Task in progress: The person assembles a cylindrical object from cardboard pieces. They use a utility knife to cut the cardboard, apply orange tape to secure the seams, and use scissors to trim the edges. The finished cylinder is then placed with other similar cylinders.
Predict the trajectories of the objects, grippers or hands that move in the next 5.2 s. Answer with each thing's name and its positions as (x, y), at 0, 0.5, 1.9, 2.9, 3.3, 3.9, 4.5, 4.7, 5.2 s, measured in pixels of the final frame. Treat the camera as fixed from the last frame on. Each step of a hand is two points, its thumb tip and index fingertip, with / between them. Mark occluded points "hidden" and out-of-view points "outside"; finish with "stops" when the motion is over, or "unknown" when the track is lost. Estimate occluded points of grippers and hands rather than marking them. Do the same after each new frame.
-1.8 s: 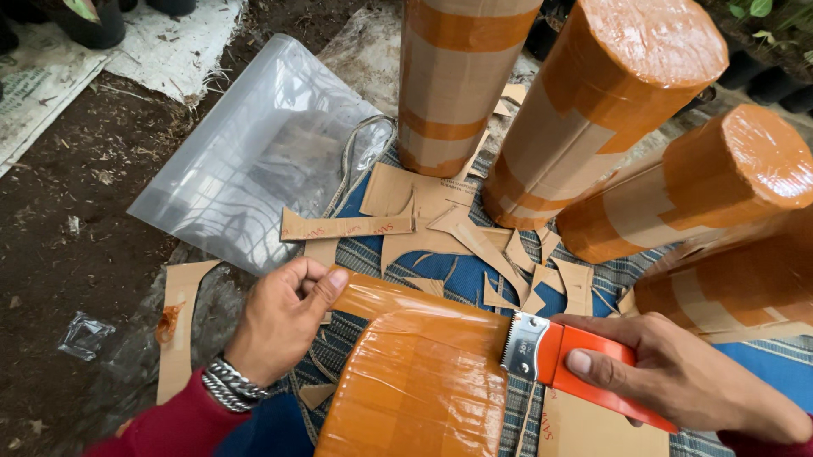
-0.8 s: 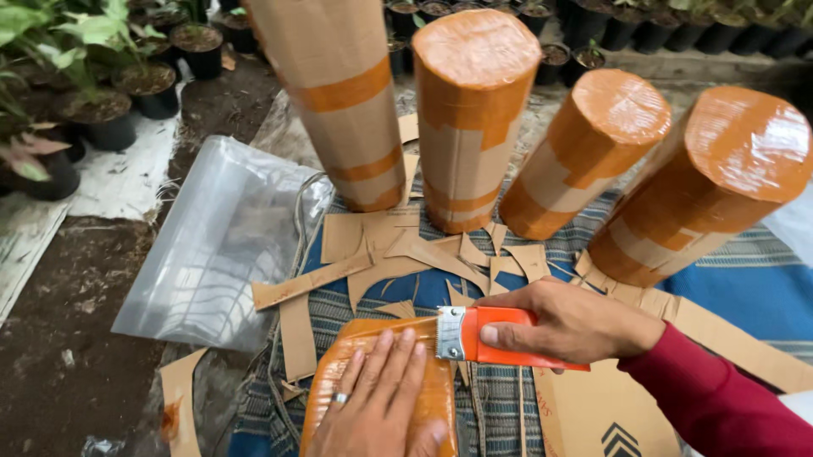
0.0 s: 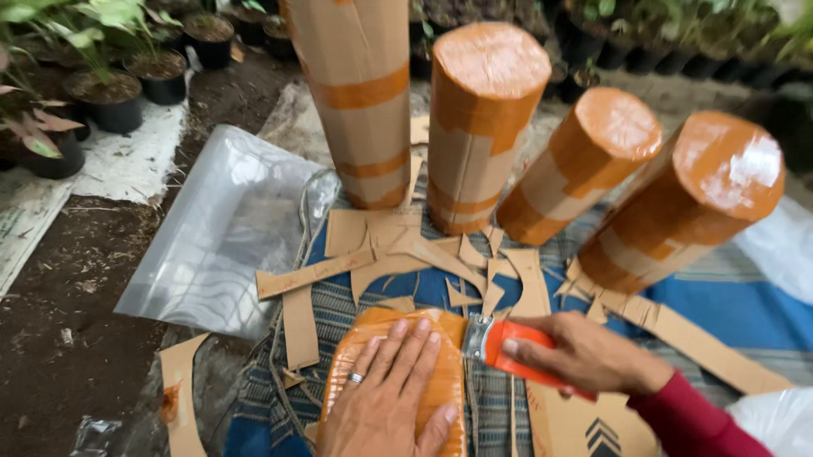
short wide cardboard package wrapped in orange tape: (394, 387) (381, 395) (372, 359) (379, 363) (389, 356) (385, 376) (378, 406) (392, 427) (381, 443)
orange tape dispenser with tape roll: (518, 350) (521, 362) (521, 390) stops
left hand: (449, 406)/(428, 335) (438, 408)/(411, 337) (359, 290)/(362, 303) (332, 326)/(348, 308) (357, 305)/(377, 297) (359, 308)/(393, 309) (313, 331)/(327, 313) (332, 367)/(354, 331) (331, 358)/(351, 328)
right hand: (499, 343)/(489, 327) (487, 377)/(505, 342) (393, 280)/(395, 294) (387, 296)/(399, 308) (436, 248)/(427, 253) (437, 308)/(404, 283) (447, 290)/(418, 283) (428, 314)/(390, 302) (391, 332)/(382, 294)

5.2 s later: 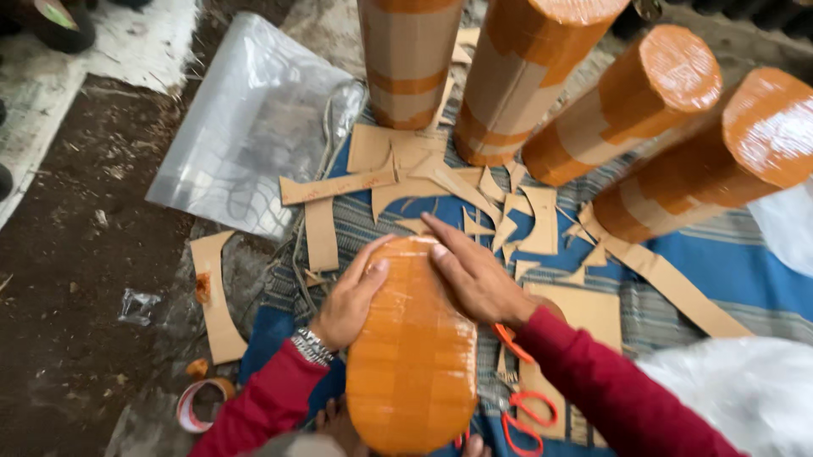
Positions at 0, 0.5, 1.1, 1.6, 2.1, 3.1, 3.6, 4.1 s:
short wide cardboard package wrapped in orange tape: (412, 345) (412, 328) (400, 333) (327, 307) (295, 331) (328, 318) (368, 297) (348, 306)
small roll of orange tape: (206, 404) (206, 404) hidden hidden hidden (226, 220) (425, 207) (425, 207)
left hand: (382, 269)/(397, 246) (368, 248)/(389, 231) (381, 252)/(375, 231) (278, 187)/(273, 192) (241, 278)/(264, 277) (387, 264)/(396, 239) (419, 297)/(428, 289) (263, 313)/(255, 294)
right hand: (440, 253)/(430, 220) (363, 392)/(381, 337) (461, 341)/(453, 310) (441, 291)/(449, 274) (370, 295)/(394, 272) (395, 350)/(358, 343) (350, 379)/(338, 388) (432, 286)/(414, 280)

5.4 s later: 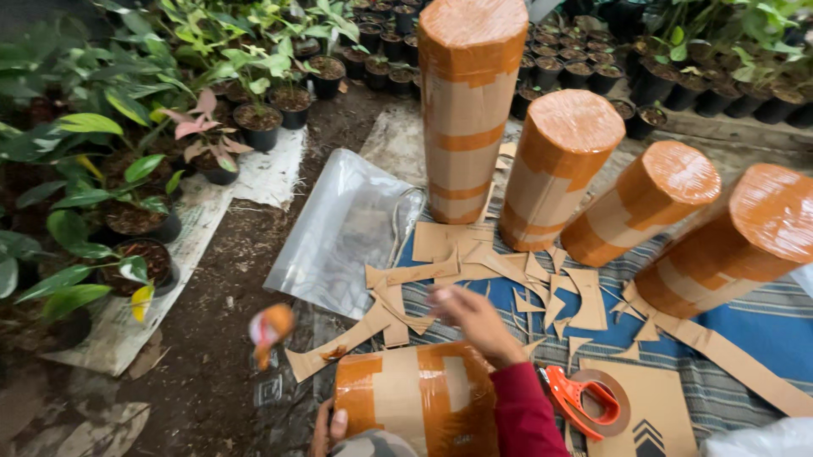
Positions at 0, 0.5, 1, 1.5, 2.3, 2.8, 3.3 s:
short wide cardboard package wrapped in orange tape: (417, 400) (428, 368) (466, 326) (465, 311) (495, 343) stops
orange tape dispenser with tape roll: (586, 402) (586, 402) (586, 402) (597, 378) (592, 414) (535, 441) (522, 405)
left hand: (342, 398)/(341, 383) (376, 365)/(367, 338) (414, 290)/(412, 284) (463, 326)/(449, 290) (552, 357)/(541, 333) (568, 410)/(557, 407) (559, 350)/(549, 351)
right hand: (444, 295)/(429, 295) (495, 352)/(473, 347) (550, 315)/(531, 304) (572, 379)/(618, 359) (592, 413)/(609, 381) (544, 434)/(546, 403) (535, 413)/(546, 386)

